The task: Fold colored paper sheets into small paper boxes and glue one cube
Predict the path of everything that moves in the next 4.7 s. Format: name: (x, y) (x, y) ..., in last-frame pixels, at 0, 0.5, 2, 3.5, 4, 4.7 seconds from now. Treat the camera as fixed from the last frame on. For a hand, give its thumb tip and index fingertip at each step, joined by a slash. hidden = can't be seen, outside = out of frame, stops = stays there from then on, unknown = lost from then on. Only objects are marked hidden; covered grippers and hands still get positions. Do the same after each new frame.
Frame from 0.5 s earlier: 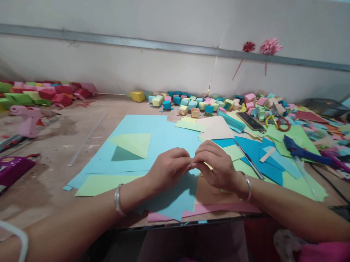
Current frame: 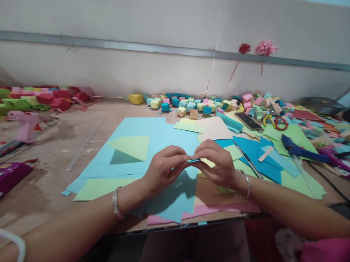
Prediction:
small folded light blue paper: (192, 162) (193, 163) (179, 146) (190, 157) stops
left hand: (188, 161)/(195, 161) (189, 165)/(190, 164) (186, 155)/(184, 160) (190, 164)/(192, 170) (189, 162)/(192, 166) (188, 160)/(189, 166)
right hand: (194, 163)/(193, 162) (192, 165)/(191, 165) (191, 162)/(190, 161) (192, 160)/(192, 163) (196, 158)/(195, 157) (197, 159)/(197, 155)

